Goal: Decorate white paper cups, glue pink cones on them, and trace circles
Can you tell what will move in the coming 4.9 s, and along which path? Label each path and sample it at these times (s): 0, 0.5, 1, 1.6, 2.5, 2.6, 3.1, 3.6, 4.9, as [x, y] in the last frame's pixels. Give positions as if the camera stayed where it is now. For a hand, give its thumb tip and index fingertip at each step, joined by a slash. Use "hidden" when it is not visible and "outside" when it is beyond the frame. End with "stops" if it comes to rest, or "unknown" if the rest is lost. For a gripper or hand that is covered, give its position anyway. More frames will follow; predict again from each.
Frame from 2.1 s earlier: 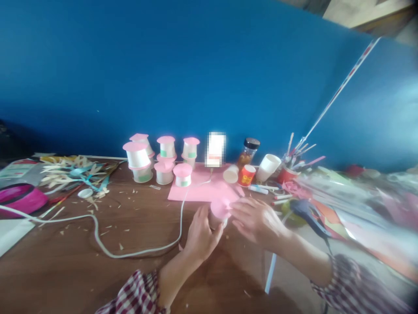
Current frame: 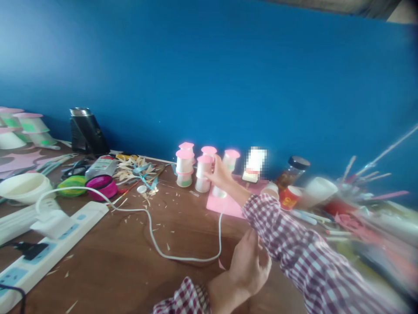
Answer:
plain white paper cup: [270, 191] [270, 191] [271, 189] [273, 194] [276, 227] [273, 233] [267, 226] [313, 265] [272, 237]
left hand: [264, 255]/[267, 242] [263, 253]/[266, 240] [265, 250]/[268, 241] [268, 249]/[271, 242] [277, 248]/[268, 231] [276, 246]/[281, 249] [265, 233]/[269, 229] [264, 232]/[265, 238] [274, 240]/[276, 240]
right hand: [205, 173]/[211, 154] [214, 173]/[223, 153] [259, 196]/[259, 194] [270, 198]/[271, 192] [302, 229]/[301, 234] [300, 239]/[299, 241] [339, 270]/[329, 252] [321, 255]/[308, 238] [326, 290]/[308, 267]

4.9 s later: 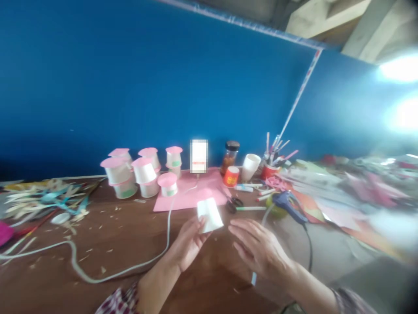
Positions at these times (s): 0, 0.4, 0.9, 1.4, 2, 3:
plain white paper cup: [210, 215] [207, 215] [209, 218] [209, 223] [207, 222] [211, 224]
blue hot glue gun: [289, 206] [289, 206] [290, 204] [290, 193] [257, 212] hidden
left hand: [205, 218]/[209, 217] [209, 217]/[206, 209] [215, 226]/[206, 211] [210, 230]/[203, 211] [211, 229]/[204, 212] [214, 233]/[211, 216]
right hand: [241, 240]/[228, 228] [297, 212]/[298, 207] [295, 214]/[299, 212] [294, 210]/[291, 206] [265, 225]/[265, 238] unknown

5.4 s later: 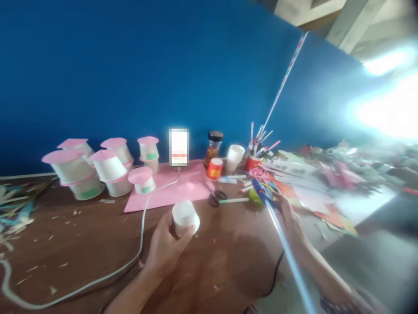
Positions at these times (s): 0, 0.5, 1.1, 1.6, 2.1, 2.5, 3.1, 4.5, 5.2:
pink paper cone: [189, 187] [189, 187] [187, 183] [192, 184] [188, 205] [183, 211] [181, 214] [184, 214] [184, 213]
left hand: [192, 226]/[183, 211] [191, 226]/[182, 209] [184, 221]/[172, 206] [186, 225]/[177, 207] stops

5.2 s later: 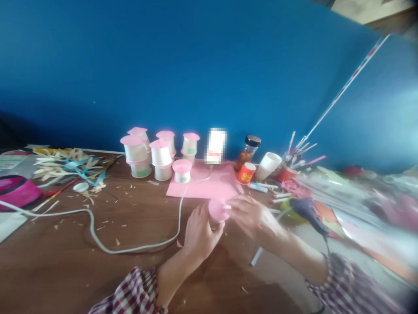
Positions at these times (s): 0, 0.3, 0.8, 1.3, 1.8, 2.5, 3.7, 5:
plain white paper cup: [217, 218] [217, 218] [217, 218] [217, 218] [216, 217] [214, 197] [183, 157] [187, 155]
pink paper cone: [219, 208] [219, 209] [219, 209] [219, 209] [218, 207] [215, 183] [185, 147] [191, 144]
left hand: [219, 220]/[214, 203] [219, 219]/[213, 203] [219, 220]/[213, 203] [219, 219]/[213, 202] [219, 218]/[209, 201] [216, 211]/[200, 191] [199, 206]/[199, 196] [177, 174]/[179, 174]
right hand: [235, 215]/[225, 213] [234, 215]/[223, 214] [238, 212]/[227, 208] [235, 213]/[225, 211] [232, 215]/[227, 195] [221, 205]/[217, 188] [182, 165]/[188, 158] [185, 162]/[192, 156]

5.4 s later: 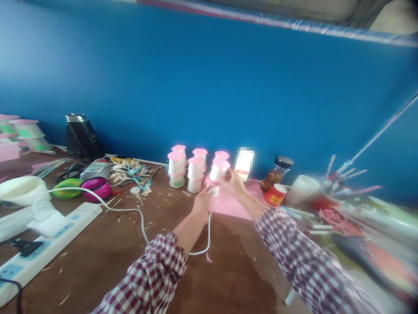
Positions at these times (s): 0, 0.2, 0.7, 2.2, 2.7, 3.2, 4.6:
plain white paper cup: [217, 172] [218, 172] [216, 173] [221, 172] [225, 167] [234, 172] [215, 174]
pink paper cone: [221, 162] [221, 162] [220, 164] [225, 163] [230, 159] [239, 164] [218, 164]
left hand: [216, 192]/[212, 186] [217, 193]/[213, 185] [206, 185]/[206, 184] [216, 189]/[207, 187] stops
right hand: [217, 179]/[222, 172] [216, 179]/[221, 172] [215, 180]/[220, 174] [220, 179]/[227, 173] [226, 173]/[232, 169] [234, 180]/[240, 175] [217, 180]/[221, 171]

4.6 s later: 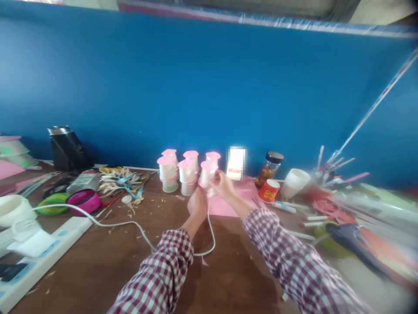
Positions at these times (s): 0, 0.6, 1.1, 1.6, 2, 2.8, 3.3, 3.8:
right hand: [209, 181]/[213, 171] [208, 180]/[210, 174] [208, 180]/[210, 175] [208, 181]/[211, 176] [211, 180]/[214, 176] [252, 295]/[237, 247] outside/[233, 273] [249, 302]/[237, 262]

